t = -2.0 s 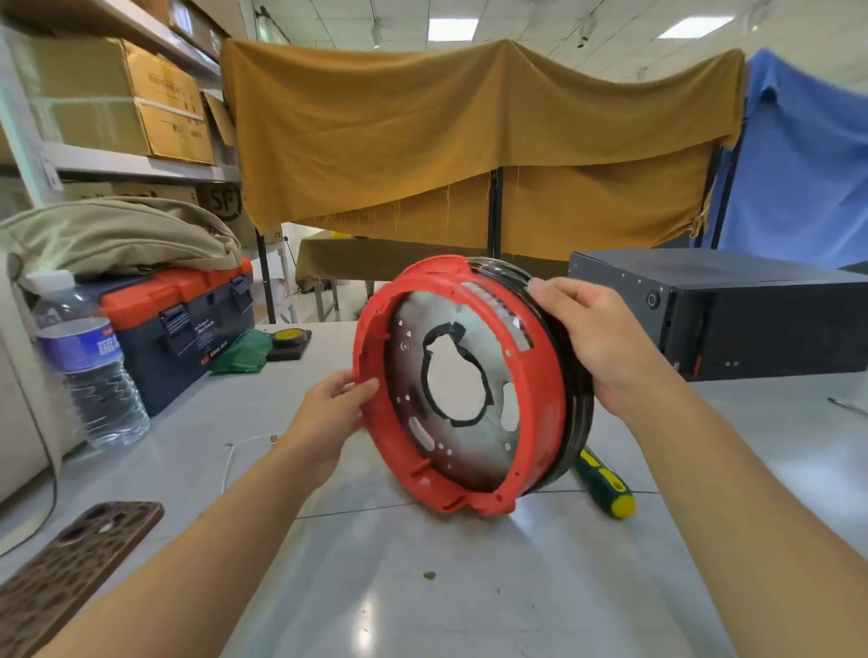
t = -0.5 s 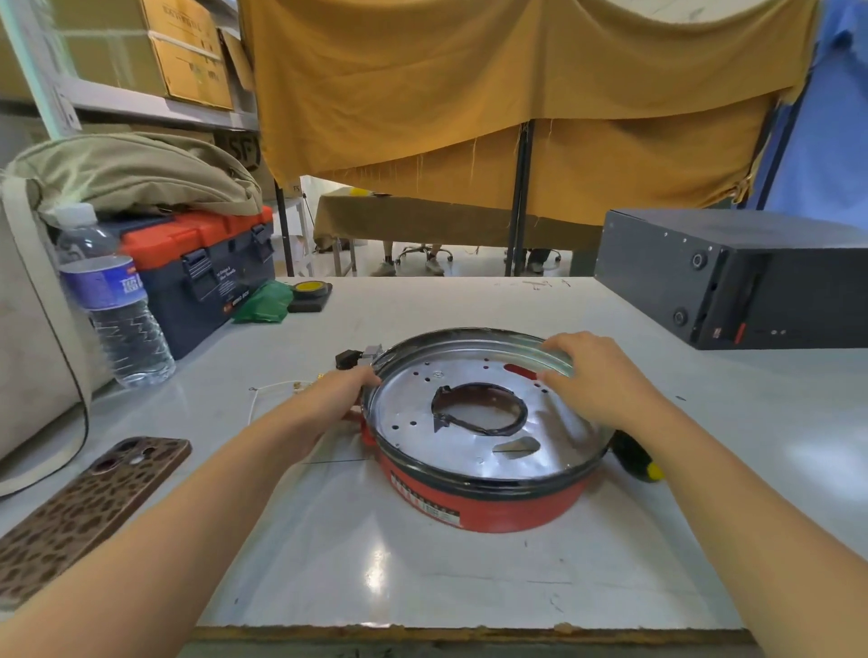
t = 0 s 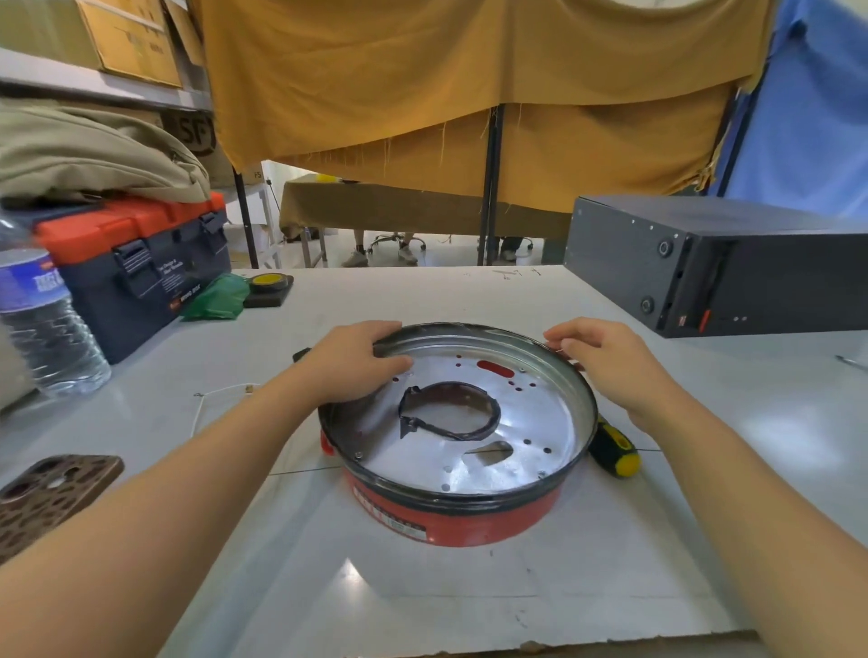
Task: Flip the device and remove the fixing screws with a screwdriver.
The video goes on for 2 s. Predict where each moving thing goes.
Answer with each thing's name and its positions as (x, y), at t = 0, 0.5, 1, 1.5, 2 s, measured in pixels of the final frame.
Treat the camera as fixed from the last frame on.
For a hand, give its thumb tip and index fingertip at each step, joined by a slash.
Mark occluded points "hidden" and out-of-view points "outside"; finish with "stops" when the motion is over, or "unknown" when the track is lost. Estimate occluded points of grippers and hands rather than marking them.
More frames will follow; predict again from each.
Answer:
round red appliance base with metal plate: (458, 429) (451, 430) (452, 431) (465, 436) (481, 455)
slim silver screwdriver: hidden hidden (588, 346) (524, 307) (428, 311)
small metal screw: hidden hidden hidden (399, 365) (388, 379)
small metal screw: (359, 454) (353, 457) (354, 458) (363, 468) (396, 520)
left hand: (412, 349)/(403, 315) (413, 358)/(404, 324) (394, 352)/(404, 325) (364, 348)/(383, 337) (373, 364)/(399, 356)
right hand: (567, 338)/(540, 335) (587, 400)/(586, 398) (580, 341)/(586, 352) (507, 309)/(496, 310) (410, 307)/(404, 327)

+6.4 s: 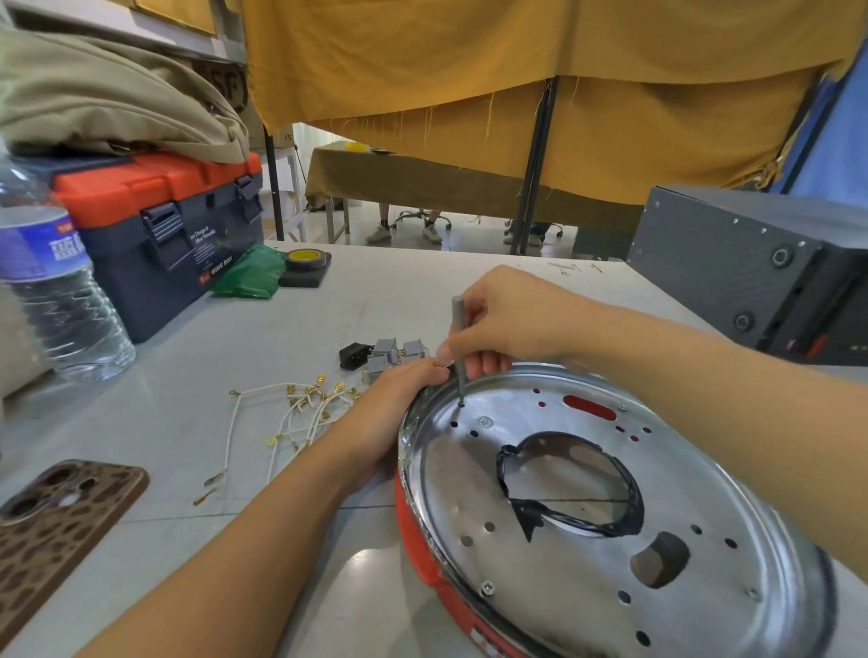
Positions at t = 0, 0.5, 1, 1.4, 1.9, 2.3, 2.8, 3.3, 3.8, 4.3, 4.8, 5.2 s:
slim silver screwdriver: (458, 349) (467, 346) (467, 349) (474, 351) (472, 354) (475, 351) (469, 349) (480, 353) (475, 348) (482, 349) stops
right hand: (435, 349)/(460, 356) (463, 340)/(478, 371) (437, 332)/(477, 360) (445, 336)/(489, 382) (447, 344)/(473, 373) (441, 324)/(474, 370) (442, 336)/(479, 376) (458, 353)/(477, 374) (439, 325)/(462, 359) (456, 333)/(477, 377) (469, 342)/(469, 373) (453, 323)/(491, 374)

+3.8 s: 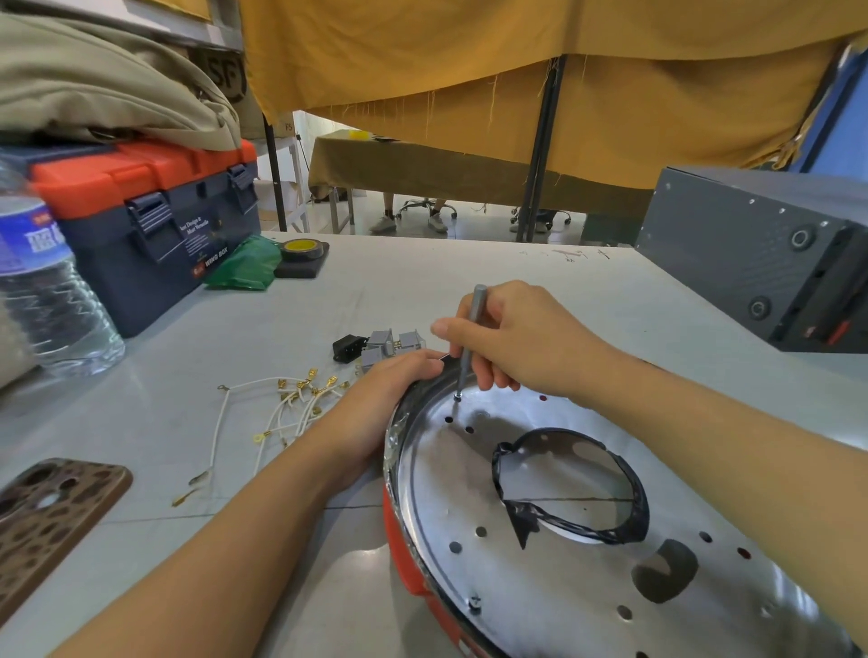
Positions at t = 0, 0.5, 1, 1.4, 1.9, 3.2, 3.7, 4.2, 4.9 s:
slim silver screwdriver: (469, 339) (478, 341) (484, 342) (480, 340) (481, 340) (480, 339) (493, 345) (485, 338) (473, 339)
left hand: (434, 368)/(467, 381) (436, 365)/(462, 373) (421, 363)/(433, 370) (438, 367)/(469, 380) (438, 368)/(465, 380) (434, 363)/(463, 372) (439, 363)/(463, 376) (436, 362)/(467, 371) (436, 369)/(466, 384)
right hand: (431, 316)/(456, 351) (450, 324)/(472, 370) (463, 333)/(463, 366) (446, 313)/(487, 366) (453, 326)/(479, 370) (450, 324)/(484, 369) (475, 356)/(471, 373) (455, 329)/(469, 356) (447, 321)/(453, 356)

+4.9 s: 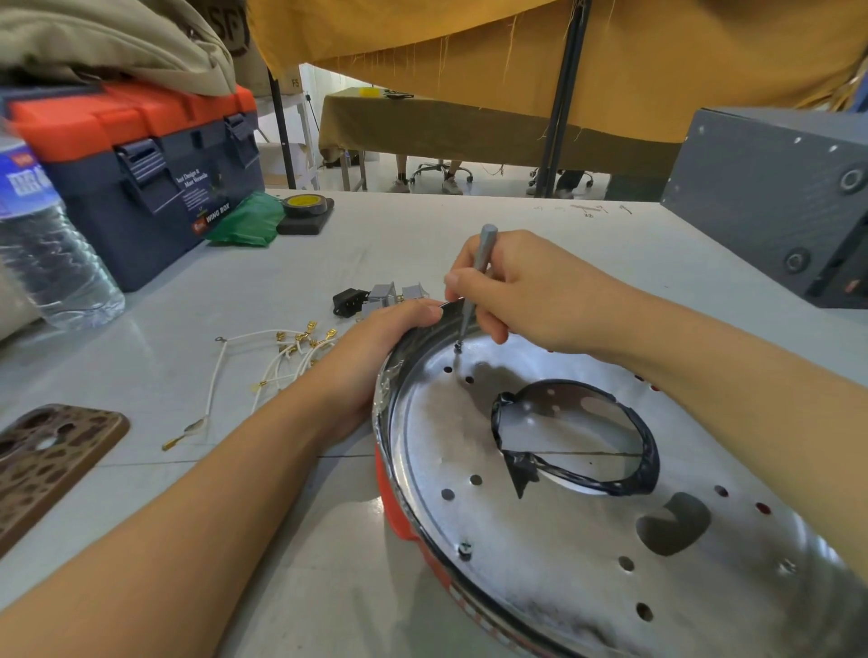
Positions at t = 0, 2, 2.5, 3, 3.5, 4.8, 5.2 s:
slim silver screwdriver: (475, 284) (476, 277) (483, 284) (478, 279) (487, 281) (499, 285) (509, 254)
small metal screw: (458, 349) (458, 348) (459, 348) (458, 347) (458, 348) (468, 347) (469, 318)
right hand: (447, 264)/(454, 302) (454, 269)/(453, 286) (443, 254)/(455, 309) (446, 261)/(452, 301) (462, 269)/(463, 307) (470, 276)/(474, 301) (479, 239)/(479, 271)

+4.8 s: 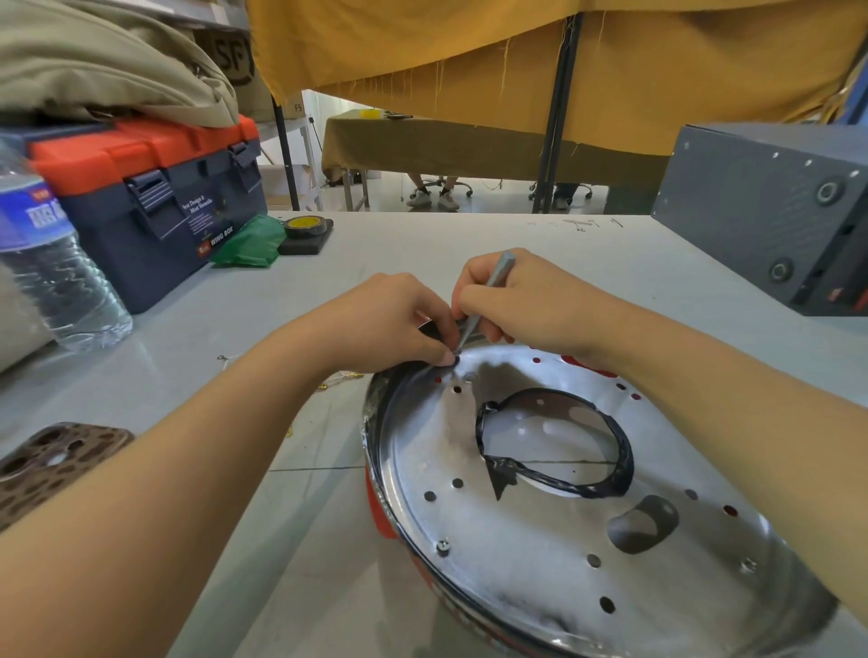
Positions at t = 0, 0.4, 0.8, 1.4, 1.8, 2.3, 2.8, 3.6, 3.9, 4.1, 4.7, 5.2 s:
round red appliance base with metal plate: (572, 475) (572, 475) (572, 475) (572, 475) (572, 475) (580, 468) (593, 471) (601, 465) stops
slim silver screwdriver: (483, 301) (489, 273) (487, 232) (523, 374) (537, 369) (538, 358) (496, 377) (479, 367) (473, 367) (461, 368) (445, 365) (443, 371)
small metal screw: (453, 361) (452, 334) (384, 306) (333, 395) (302, 451) (302, 451) hidden hidden hidden hidden hidden hidden
small metal screw: (443, 547) (443, 547) (443, 547) hidden hidden hidden (428, 483) (429, 456) (430, 456) (428, 461) stops
left hand: (457, 352)/(465, 351) (456, 328)/(461, 331) (382, 299)/(390, 301) (301, 429)/(321, 437) (348, 378)/(351, 391) (387, 368)/(408, 381) (420, 373)/(437, 383) (446, 348)/(474, 390) (445, 351)/(471, 385) (443, 351)/(471, 392) (436, 351)/(459, 392) (435, 346)/(460, 382)
right hand: (455, 294)/(460, 317) (461, 260)/(461, 290) (449, 197)/(438, 257) (476, 373)/(465, 390) (489, 354)/(472, 379) (500, 361)/(494, 391) (455, 384)/(457, 414) (447, 371)/(457, 388) (442, 374)/(456, 391) (420, 374)/(450, 391) (395, 357)/(467, 410) (398, 362)/(475, 418)

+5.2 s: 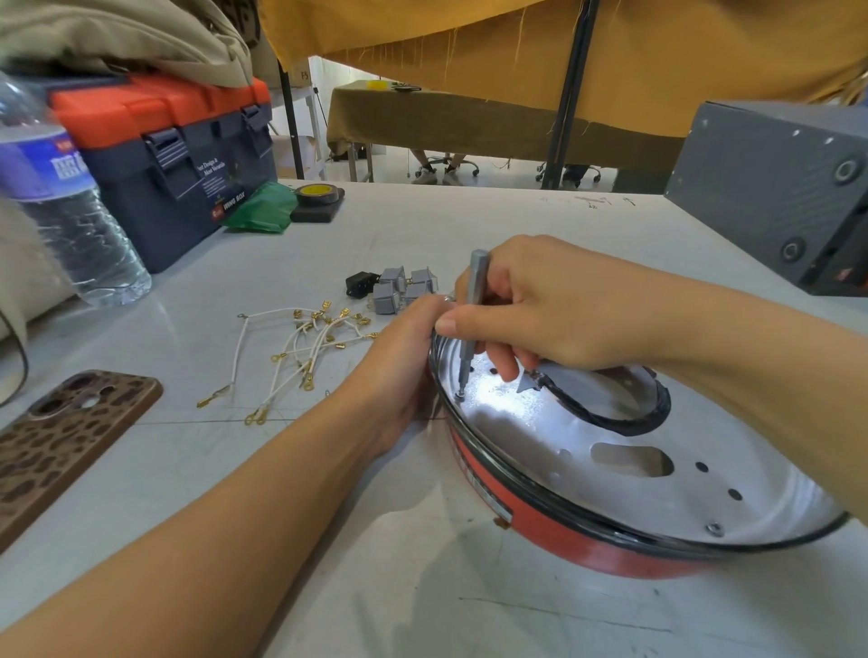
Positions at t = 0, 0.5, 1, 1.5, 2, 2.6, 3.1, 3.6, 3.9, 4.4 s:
slim silver screwdriver: (471, 322) (479, 318) (474, 319) (467, 321) (476, 323) (474, 316) (480, 322) (481, 319) (484, 320) (493, 320)
left hand: (456, 306)/(479, 341) (460, 305)/(483, 338) (469, 297)/(510, 327) (455, 316)/(477, 347) (457, 304)/(488, 336) (467, 299)/(495, 369) (464, 299)/(498, 335) (466, 304)/(492, 352) (456, 311)/(469, 311) (457, 340)/(482, 344)
right hand: (426, 314)/(501, 366) (439, 312)/(494, 354) (420, 288)/(485, 337) (432, 310)/(506, 371) (442, 333)/(473, 350) (428, 297)/(456, 346) (456, 320)/(465, 336) (450, 318)/(467, 335) (449, 299)/(467, 341) (474, 322)/(482, 339)

